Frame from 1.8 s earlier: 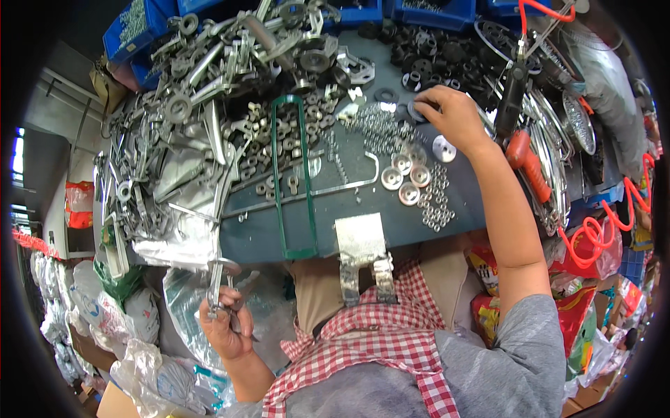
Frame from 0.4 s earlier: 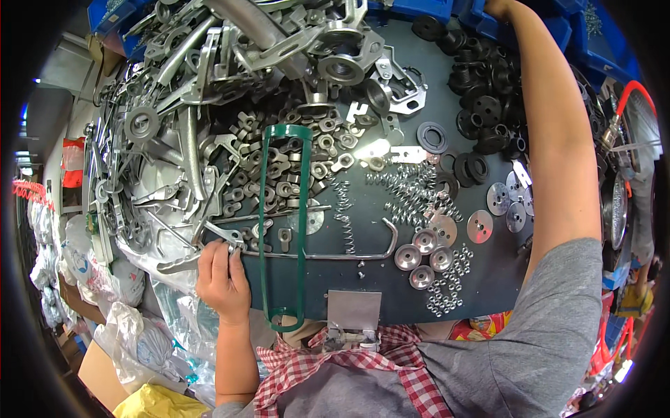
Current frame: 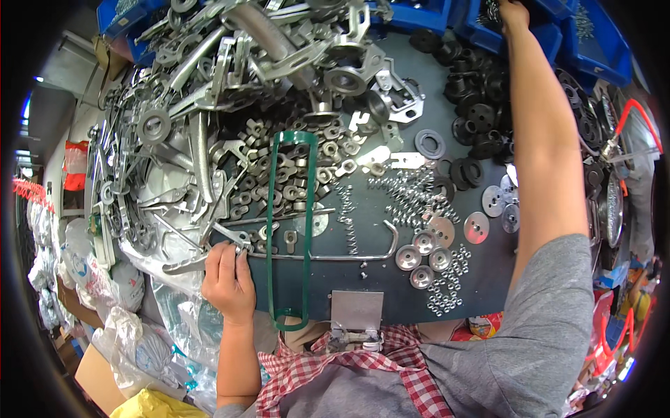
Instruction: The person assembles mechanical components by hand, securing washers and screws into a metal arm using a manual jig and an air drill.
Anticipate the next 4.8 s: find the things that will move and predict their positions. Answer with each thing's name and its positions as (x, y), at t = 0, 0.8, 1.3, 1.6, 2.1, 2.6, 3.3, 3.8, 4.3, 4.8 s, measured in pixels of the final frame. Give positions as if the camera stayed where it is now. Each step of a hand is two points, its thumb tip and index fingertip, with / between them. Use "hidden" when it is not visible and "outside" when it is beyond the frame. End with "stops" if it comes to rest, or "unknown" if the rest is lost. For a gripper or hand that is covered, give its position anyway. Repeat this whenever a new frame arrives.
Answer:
silver caulking gun handle assembly: (227, 242) (220, 237) (312, 388) (312, 380) (291, 376) (283, 372) (315, 379) (294, 366) (239, 367) (218, 363)
handful of small screws: hidden (503, 178) (473, 230) stops
small coil spring: hidden hidden hidden hidden hidden hidden (359, 399) (315, 376) (243, 381) (214, 377)
flat slotted metal plate: (407, 161) hidden hidden hidden hidden hidden hidden hidden hidden (425, 233)
left hand: (239, 253)/(232, 247) (233, 249)/(225, 243) (314, 404)/(313, 391) (307, 393)/(308, 378) (288, 392)/(290, 374) (279, 385)/(282, 370) (331, 398)/(316, 385) (305, 382)/(292, 380) (235, 382)/(244, 359) (208, 376)/(227, 366)
right hand: outside (509, 139)/(502, 140) (523, 205)/(526, 188) (471, 246)/(480, 232) (484, 240)/(499, 227) (481, 242)/(490, 223) (360, 409)/(357, 391) (316, 394)/(324, 376) (390, 134)/(411, 119) (430, 217)/(430, 201)

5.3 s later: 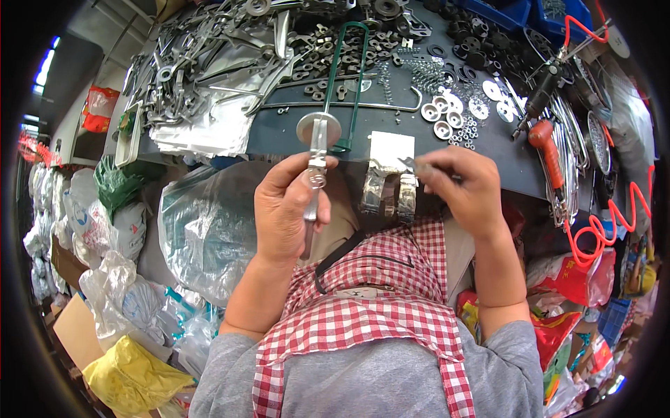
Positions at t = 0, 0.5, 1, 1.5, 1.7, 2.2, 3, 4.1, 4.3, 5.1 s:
silver caulking gun handle assembly: (317, 162) (314, 167) (286, 210) (258, 206) (259, 205) (257, 188) (351, 195) (213, 168) (220, 142) (227, 157)
flat slotted metal plate: (412, 164) (321, 206) (276, 171) (253, 190) (254, 197) (249, 175) (350, 216) hidden hidden hidden
small metal ring with tab: hidden hidden hidden hidden hidden (303, 117) (359, 199) hidden hidden hidden
left hand: (306, 171)/(318, 158) (309, 189)/(313, 166) (270, 182)/(285, 171) (252, 219)/(259, 187) (252, 221)/(256, 187) (248, 207)/(252, 168) (345, 241)/(338, 190) (201, 189)/(195, 158) (215, 166)/(209, 136) (212, 183)/(219, 151)
right hand: (422, 176)/(421, 164) (344, 263)/(331, 250) (296, 206)/(279, 191) (320, 85)/(316, 79) (317, 93)/(318, 85) (315, 111)/(299, 113) (371, 202)/(356, 188) outside outside outside

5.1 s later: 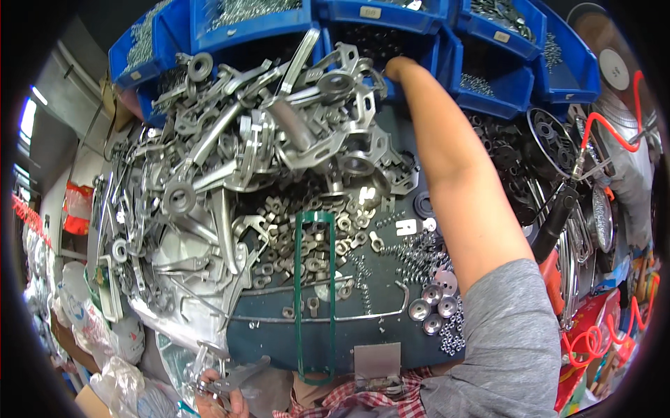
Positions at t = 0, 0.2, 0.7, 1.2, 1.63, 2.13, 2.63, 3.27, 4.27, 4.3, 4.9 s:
silver caulking gun handle assembly: (215, 380) (209, 370) (198, 353) (183, 349) (229, 383) (229, 386) outside outside (422, 417) (425, 417) outside
thin hooked steel rod: hidden hidden hidden hidden hidden hidden hidden hidden (548, 309) (547, 309) (504, 362)
left hand: (214, 410)/(205, 374) (209, 391)/(203, 360) (192, 376)/(194, 354) (183, 372)/(194, 366) (248, 411)/(230, 372) outside/(219, 381) outside/(234, 410) outside outside/(414, 406) outside/(419, 404) outside/(412, 411)
right hand: (380, 75)/(390, 74) (382, 66)/(392, 64) (507, 83)/(513, 89) (633, 145)/(625, 154) (527, 100)/(522, 87) (539, 96)/(535, 85) (559, 107)/(558, 103) (476, 417)/(484, 398) (550, 316)/(546, 315) (552, 315)/(548, 312) (509, 352)/(501, 338)

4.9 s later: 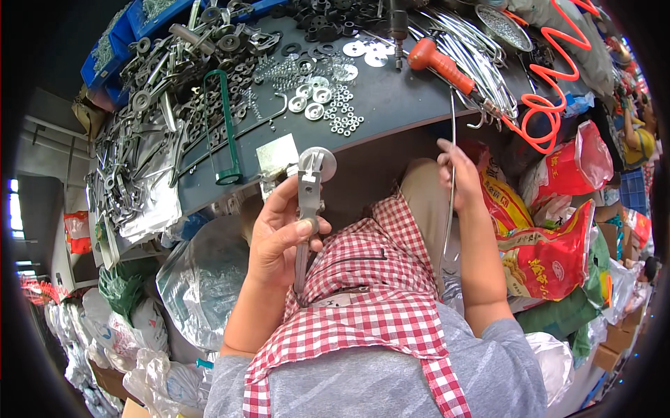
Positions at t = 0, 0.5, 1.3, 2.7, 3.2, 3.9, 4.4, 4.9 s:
silver caulking gun handle assembly: (310, 193) (284, 192) (352, 173) (479, 183) (480, 188) (500, 185) (448, 152) (301, 129)
flat slotted metal plate: (309, 191) (280, 195) hidden (479, 179) (479, 185) (465, 152) (453, 126) (302, 114)
thin hooked steel rod: (453, 172) (471, 135) hidden hidden hidden hidden hidden hidden
thick hooked steel rod: hidden hidden hidden hidden hidden (560, 230) (470, 219) (368, 174)
red woven sack of rods: (544, 261) (544, 261) (544, 261) (553, 259) (557, 255) stops
left hand: (305, 226)/(300, 175) (279, 227)/(277, 178) (343, 206)/(342, 158) (484, 195)/(474, 168) (481, 202)/(478, 172) (504, 190)/(500, 170) (444, 144)/(453, 138) (308, 149)/(292, 109)
right hand: (446, 152)/(435, 147) (469, 98)/(455, 93) (477, 177)/(479, 170) (520, 284)/(513, 297) (557, 254)/(556, 255) (580, 308)/(581, 299) (560, 284)/(523, 268) (408, 220)/(400, 203)

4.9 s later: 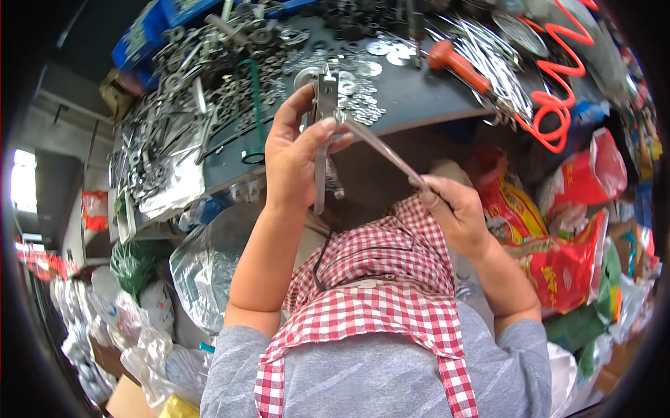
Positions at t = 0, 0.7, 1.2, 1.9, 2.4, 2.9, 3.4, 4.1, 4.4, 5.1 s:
silver caulking gun handle assembly: (326, 104) (246, 135) (236, 151) (250, 175) (274, 182) (313, 186) (303, 190) (303, 180) stops
thick hooked steel rod: (385, 152) (302, 168) (280, 179) (290, 200) (319, 212) hidden hidden hidden hidden hidden
pile of black plastic discs: (361, 16) (361, 16) (361, 16) (361, 16) (361, 16) (361, 16) (361, 16) (361, 16) (346, 20) (341, 26)
left hand: (331, 121)/(318, 88) (262, 174)/(246, 139) (248, 191)/(243, 158) (266, 195)/(277, 171) (292, 219)/(298, 186) (337, 233)/(335, 212) (293, 230)/(298, 221) (249, 146)/(247, 140) (247, 146)/(246, 138) (244, 152)/(245, 141)
right hand: (422, 197)/(414, 181) (343, 202)/(331, 197) (283, 99)/(294, 89) (252, 150)/(228, 128) (320, 196)/(314, 185) (351, 192)/(347, 188) (349, 55)/(349, 51) (357, 7)/(356, 10) outside (336, 17)/(342, 5)

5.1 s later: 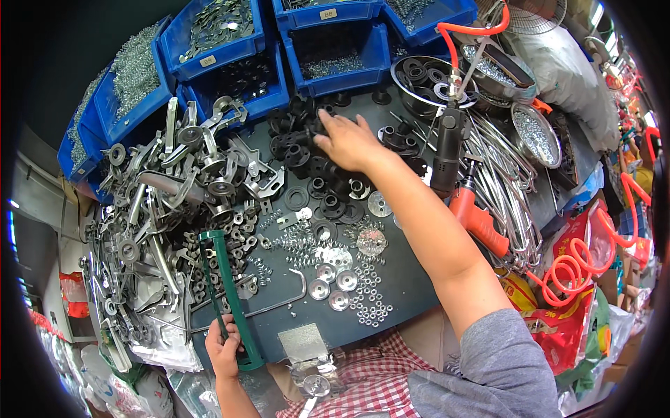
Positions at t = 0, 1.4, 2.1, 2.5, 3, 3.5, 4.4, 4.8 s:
pile of black plastic discs: (330, 162) (324, 161) (325, 161) (322, 160) (313, 163) (331, 165) (324, 176) (337, 193)
right hand: (320, 137)/(326, 111) (324, 108)/(337, 93) (328, 111)/(323, 107) (324, 110)/(324, 100) (282, 122)/(270, 111) (318, 129)/(312, 129) (281, 157)/(273, 148) (297, 145)/(298, 139)

